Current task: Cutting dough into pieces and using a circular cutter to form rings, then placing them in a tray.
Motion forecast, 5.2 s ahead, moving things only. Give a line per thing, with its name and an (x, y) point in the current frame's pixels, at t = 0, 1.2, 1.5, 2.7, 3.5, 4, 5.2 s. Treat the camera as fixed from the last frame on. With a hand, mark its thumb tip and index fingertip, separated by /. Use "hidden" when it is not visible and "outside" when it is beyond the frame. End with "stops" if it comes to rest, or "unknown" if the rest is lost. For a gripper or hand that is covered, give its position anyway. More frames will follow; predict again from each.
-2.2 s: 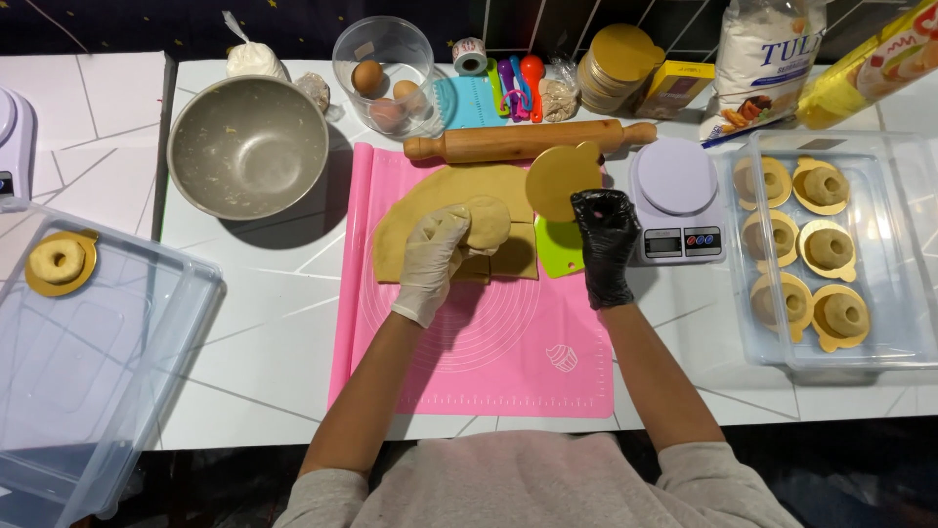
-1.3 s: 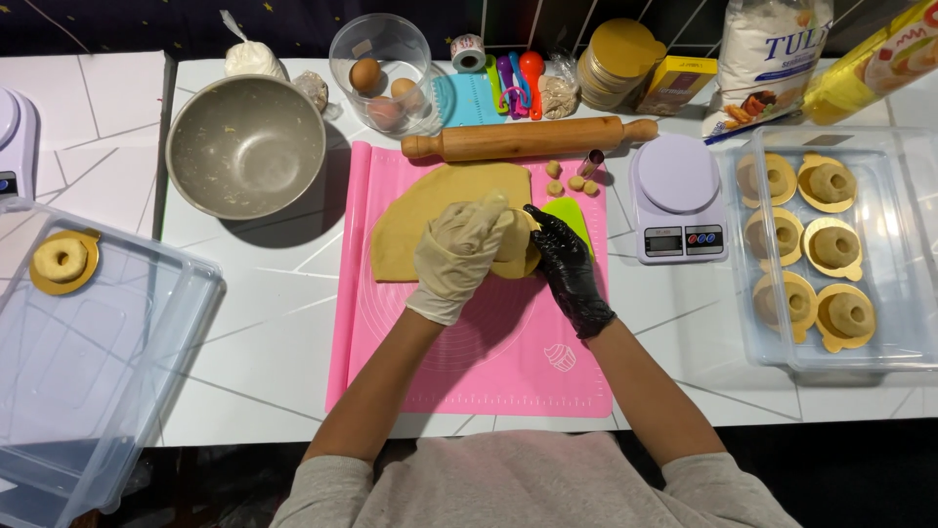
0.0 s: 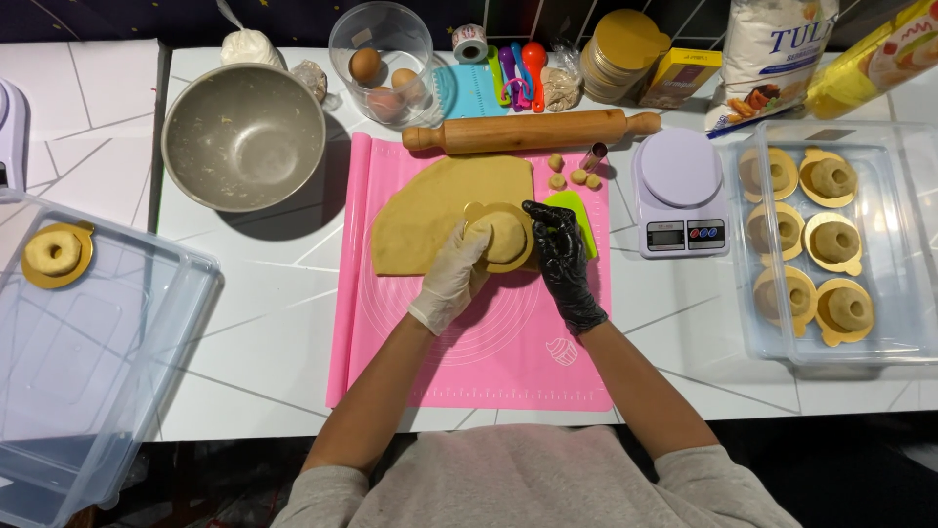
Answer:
round dough piece: (500, 238) (494, 258) (497, 257) (486, 256) (496, 259) stops
gold round cake board: (498, 239) (488, 260) (490, 259) (486, 257) (483, 257) (499, 263) (495, 259)
left hand: (487, 223)/(493, 214) (465, 214)/(511, 217) (483, 221)/(507, 222) (471, 207)/(510, 213) (474, 211)/(508, 214) (477, 204)/(525, 220) (476, 199)/(517, 218)
right hand: (534, 221)/(528, 209) (499, 195)/(512, 174) (505, 212)/(499, 187) (542, 194)/(532, 172) (490, 199)/(492, 168) (545, 195)/(541, 172) (525, 217)/(521, 199)

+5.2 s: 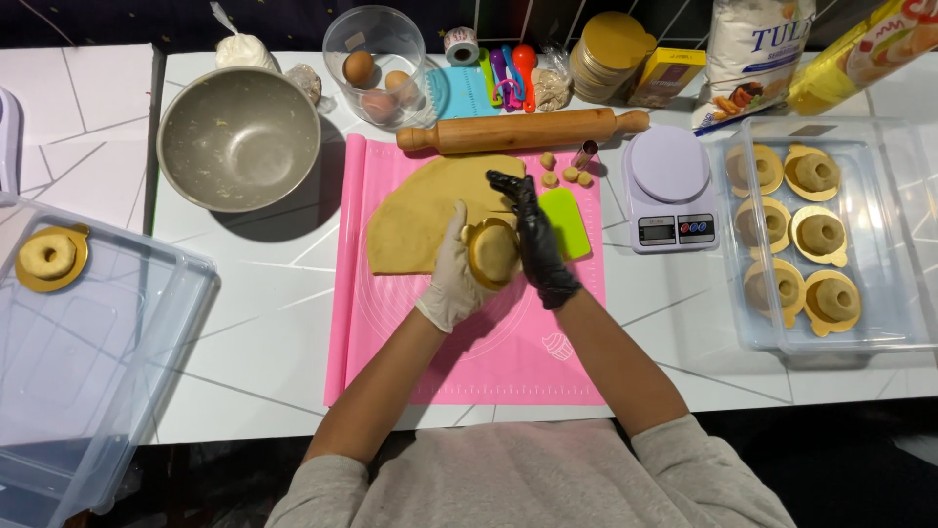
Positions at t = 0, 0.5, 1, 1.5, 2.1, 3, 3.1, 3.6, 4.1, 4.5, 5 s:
round dough piece: (495, 252) (463, 236) (470, 240) (470, 244) (473, 243) (461, 240) (463, 240) (465, 242) (467, 241) (471, 243) (463, 240)
gold round cake board: (491, 254) (462, 239) stops
small metal tube cutter: (585, 153) (587, 150) (492, 237) (488, 243) (484, 247) (474, 238) (478, 239) (479, 240) (483, 238) (482, 240) (580, 195)
left hand: (471, 194)/(512, 213) (422, 196)/(491, 188) (420, 197)/(487, 188) (425, 207)/(485, 190) (446, 209)/(490, 190) (415, 200)/(477, 183) (416, 198)/(473, 185) (413, 211)/(482, 190) (413, 210)/(480, 191) (416, 211)/(490, 194) (405, 210)/(481, 191)
right hand: (519, 215)/(515, 197) (579, 153)/(595, 125) (495, 238)/(502, 223) (492, 250)/(494, 231) (486, 247)/(485, 228) (479, 258)/(482, 215) (484, 255)/(487, 224) (483, 250)/(487, 223) (484, 252)/(499, 216) (476, 247)/(481, 236) (586, 186)/(579, 190)

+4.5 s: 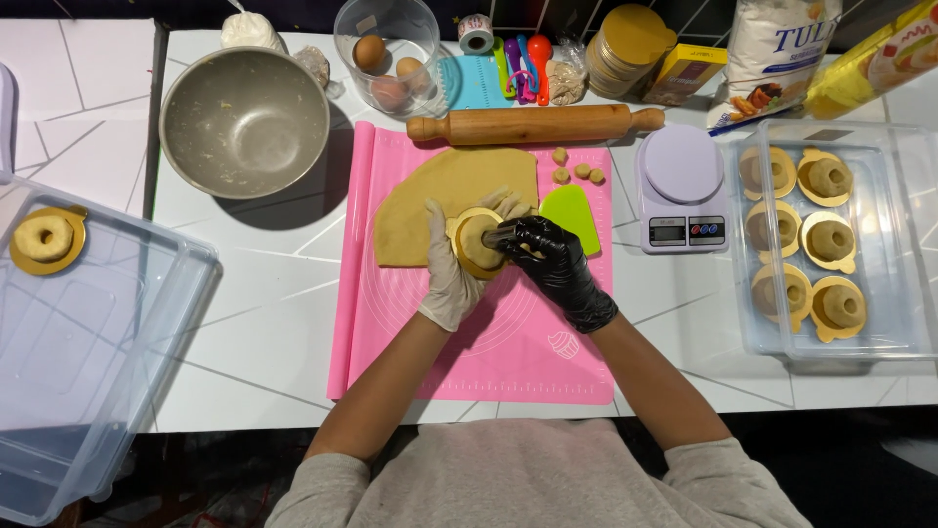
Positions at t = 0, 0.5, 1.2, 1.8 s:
small metal tube cutter: (494, 239) (592, 195) (606, 178) (600, 191)
right hand: (487, 245)/(493, 235) (598, 186)/(591, 190) (607, 176)/(606, 174) (617, 179)/(607, 191)

